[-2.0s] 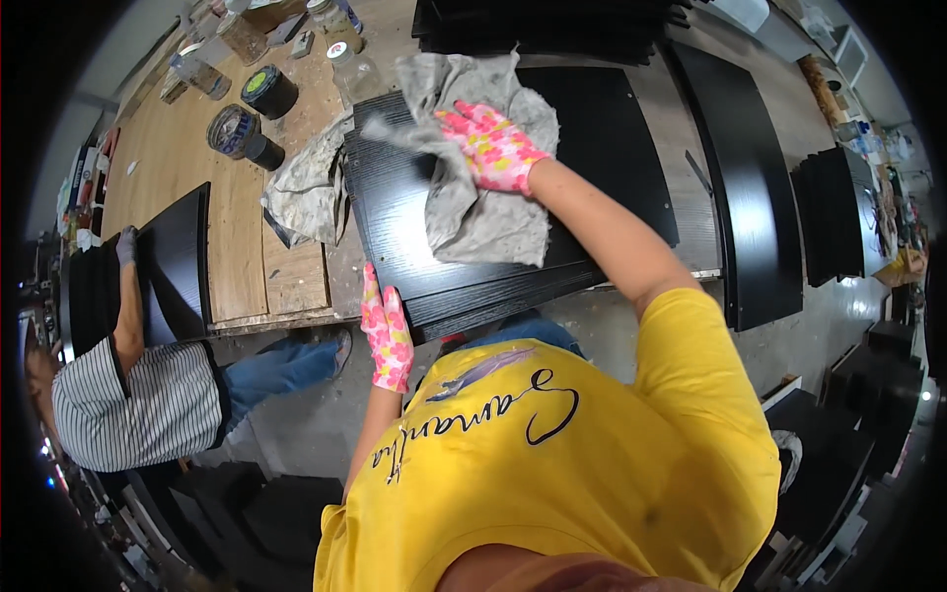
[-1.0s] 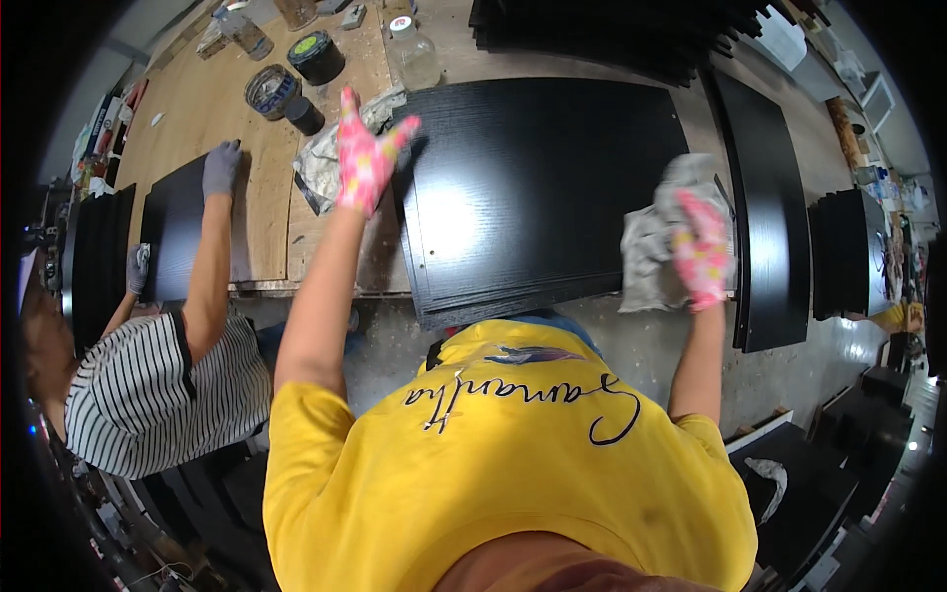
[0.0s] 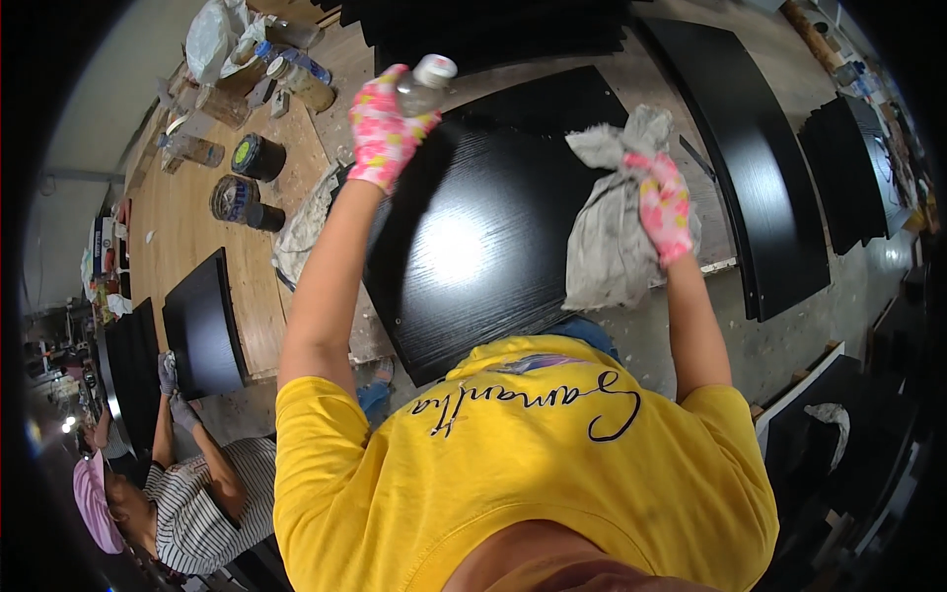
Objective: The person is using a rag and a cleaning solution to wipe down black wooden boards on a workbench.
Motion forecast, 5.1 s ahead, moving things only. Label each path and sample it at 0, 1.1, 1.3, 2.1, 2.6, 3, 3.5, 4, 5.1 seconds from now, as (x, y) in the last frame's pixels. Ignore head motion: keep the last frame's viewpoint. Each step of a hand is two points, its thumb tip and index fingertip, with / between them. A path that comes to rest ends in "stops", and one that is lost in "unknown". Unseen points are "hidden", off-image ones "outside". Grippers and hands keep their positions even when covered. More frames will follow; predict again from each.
grey wiping rag: (621, 215) (579, 131) (513, 178) (549, 159) (613, 139) (603, 126) (569, 137) (601, 125) (609, 144)
clear bottle with white cap: (420, 90) (340, 140) stops
left hand: (434, 114)/(403, 66) (398, 223)/(370, 200) (391, 227)/(366, 205) (391, 228)/(367, 206) (398, 222)/(379, 201) stops
right hand: (644, 184)/(626, 157) (528, 132)/(542, 119) (498, 153)/(492, 133) (542, 140)/(534, 116) (613, 99)/(609, 60) (551, 96)/(548, 90) (512, 127)/(513, 109) (557, 92)/(561, 79) (578, 99)/(573, 88)

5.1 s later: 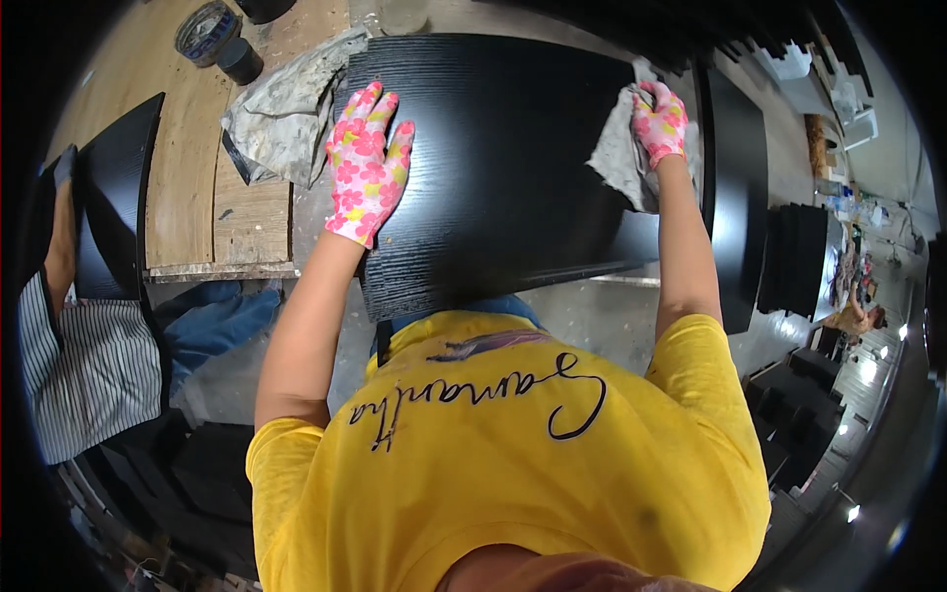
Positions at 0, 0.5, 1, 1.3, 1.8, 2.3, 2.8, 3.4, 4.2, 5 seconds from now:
grey wiping rag: (636, 145) (622, 157) (551, 177) (640, 137) (614, 127) (627, 138) (615, 133) (614, 130) (598, 242) (682, 266)
black wooden board: (506, 154) (506, 154) (506, 154) (506, 154) (506, 154) (506, 154) (506, 154) (506, 154) (506, 154) (530, 171)
left hand: (405, 129)/(394, 101) (412, 128)/(397, 101) (406, 127)/(394, 99) (408, 125)/(397, 98) (408, 122)/(395, 97) (408, 121)/(393, 97) (408, 122)/(393, 95) (404, 120)/(391, 95) (377, 114)/(363, 84) (404, 277)/(383, 209)
right hand: (632, 95)/(632, 84) (610, 121)/(605, 106) (498, 154)/(486, 137) (640, 96)/(638, 85) (586, 86)/(585, 72) (605, 88)/(635, 80) (589, 84)/(630, 67) (590, 83)/(616, 62) (531, 202)/(529, 197) (695, 215)/(698, 193)

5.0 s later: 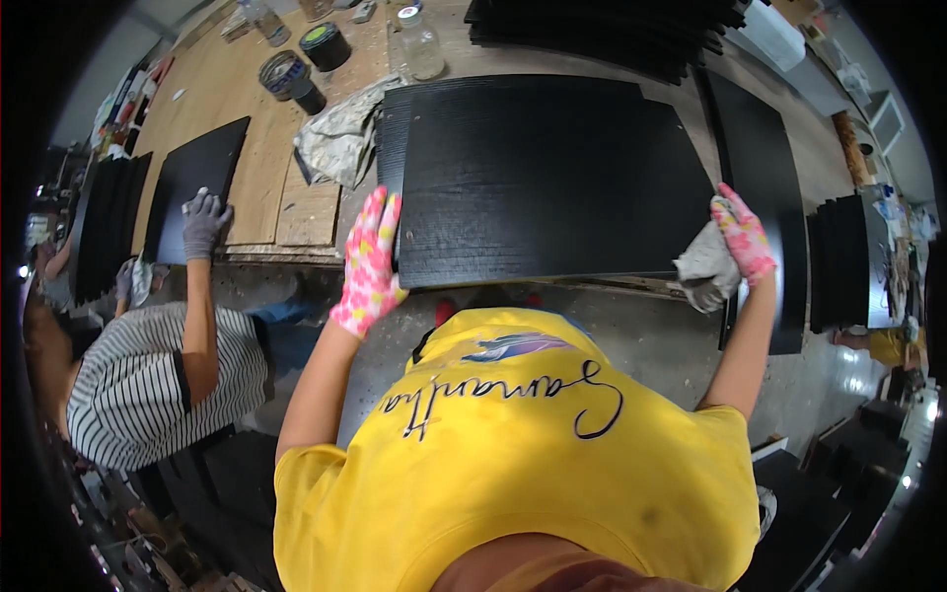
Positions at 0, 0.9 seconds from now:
grey wiping rag: (710, 266) (638, 178)
black wooden board: (545, 184) (525, 192)
left hand: (422, 263)/(400, 196) (410, 182)/(380, 157)
right hand: (711, 208)/(714, 188) (648, 139)/(662, 120)

